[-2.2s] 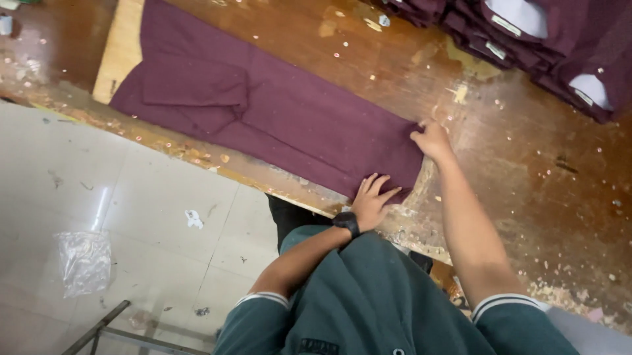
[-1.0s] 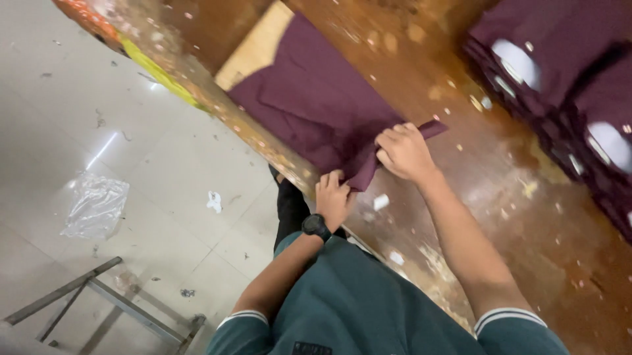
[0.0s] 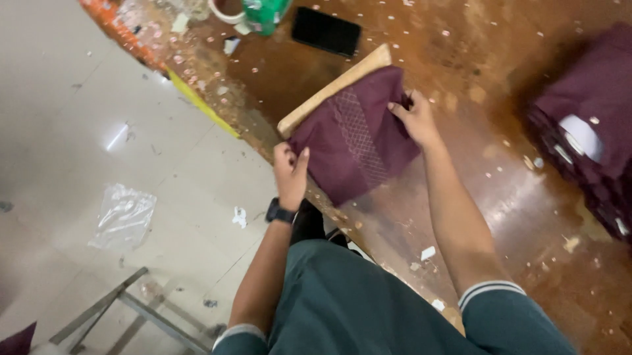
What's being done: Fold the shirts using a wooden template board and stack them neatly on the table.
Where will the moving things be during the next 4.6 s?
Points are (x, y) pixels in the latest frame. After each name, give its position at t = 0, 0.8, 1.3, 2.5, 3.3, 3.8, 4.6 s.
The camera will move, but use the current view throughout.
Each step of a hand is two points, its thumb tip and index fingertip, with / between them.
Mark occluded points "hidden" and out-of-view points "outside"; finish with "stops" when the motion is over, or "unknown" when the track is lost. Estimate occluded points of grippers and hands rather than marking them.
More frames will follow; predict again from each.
maroon shirt: (355, 136) (373, 173) (372, 170) (374, 164) (384, 193) (584, 313) outside
wooden template board: (334, 89) (371, 220) (368, 217) (457, 270) (530, 222) stops
left hand: (305, 148)/(291, 146) (331, 210)/(327, 203) (332, 209)/(323, 203) (333, 152)/(324, 147) (350, 199)/(345, 184) (583, 300)/(575, 268) outside
right hand: (390, 104)/(396, 96) (420, 193)/(425, 185) (415, 188)/(422, 177) (441, 317)/(439, 318) (405, 221)/(402, 212) (605, 317)/(594, 307) outside

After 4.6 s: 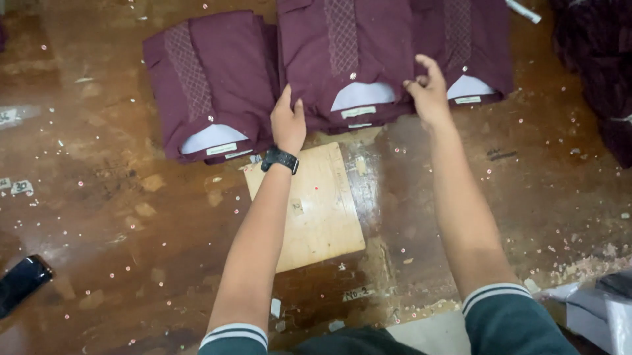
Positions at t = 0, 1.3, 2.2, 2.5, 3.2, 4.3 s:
maroon shirt: (346, 54) hidden hidden hidden hidden (334, 94)
left hand: (297, 101)/(289, 84) outside outside outside outside outside
right hand: (406, 83)/(416, 57) outside outside outside outside unknown

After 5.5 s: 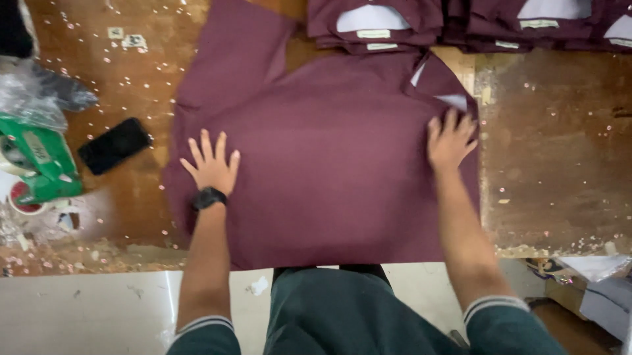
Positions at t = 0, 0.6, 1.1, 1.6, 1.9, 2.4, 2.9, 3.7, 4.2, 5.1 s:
maroon shirt: (326, 163) (327, 156) (330, 170) (328, 164) (328, 164) (328, 164) (328, 164) (328, 164) (338, 195) (325, 153)
wooden template board: (459, 69) (459, 69) (501, 107) (384, 130) (304, 145) (300, 168) (240, 177) (213, 165) stops
left hand: (236, 154)/(223, 135) (369, 180)/(370, 160) (368, 183)/(370, 164) (211, 239)/(210, 228) (153, 249)/(150, 238) (144, 230)/(138, 226) (151, 232)/(144, 220) (220, 269)/(204, 255) (202, 301)/(195, 295) (276, 207)/(275, 188)
right hand: (431, 124)/(449, 112) (470, 147)/(471, 147) (547, 152)/(545, 150) unknown

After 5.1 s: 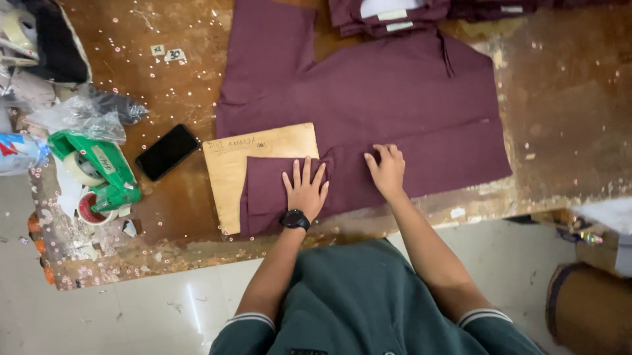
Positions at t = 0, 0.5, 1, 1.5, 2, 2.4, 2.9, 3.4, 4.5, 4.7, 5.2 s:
maroon shirt: (360, 128) (365, 117) (361, 106) (359, 116) (360, 115) (355, 106) (360, 100) (370, 144) (369, 161) (368, 159) (375, 154)
left hand: (327, 181)/(324, 163) (331, 173)/(328, 154) (329, 168)/(327, 150) (328, 175)/(326, 156) (329, 174)/(326, 156) (307, 139)/(302, 135) (247, 54)/(227, 56) (263, 187)/(258, 190) (340, 179)/(335, 158) (345, 182)/(341, 163) (465, 179)/(459, 154)
right hand: (368, 154)/(375, 148) (411, 110)/(419, 111) (395, 120)/(399, 117) (379, 131)/(379, 132) (441, 105)/(438, 99) (478, 79)/(495, 67) (451, 40)/(454, 9) (500, 119)/(499, 117) (427, 186)/(435, 171) (408, 162)/(412, 141) (557, 135)/(567, 124)

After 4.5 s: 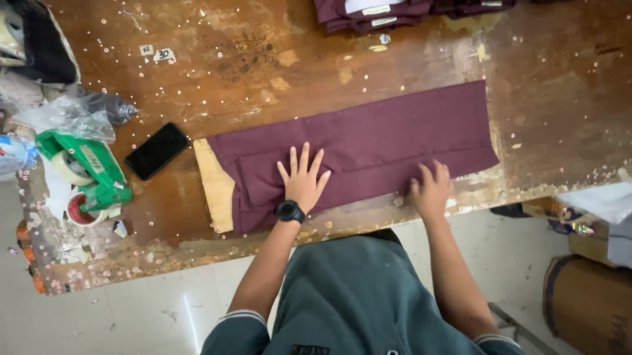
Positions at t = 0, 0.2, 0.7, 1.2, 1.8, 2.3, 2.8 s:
maroon shirt: (355, 156) (355, 155) (362, 150) (347, 157) (321, 169) (269, 186) (250, 191)
left hand: (328, 175)/(323, 154) (333, 178)/(328, 160) (451, 172)/(444, 148) (489, 172)/(489, 147) (373, 196)/(363, 195) (328, 201)/(326, 193) (247, 229)/(245, 231)
right hand: (414, 180)/(421, 166) (395, 157)/(398, 136) (538, 128)/(546, 118) (472, 94)/(475, 88) (424, 148)/(406, 148) (300, 175)/(302, 168) (219, 161)/(207, 146)

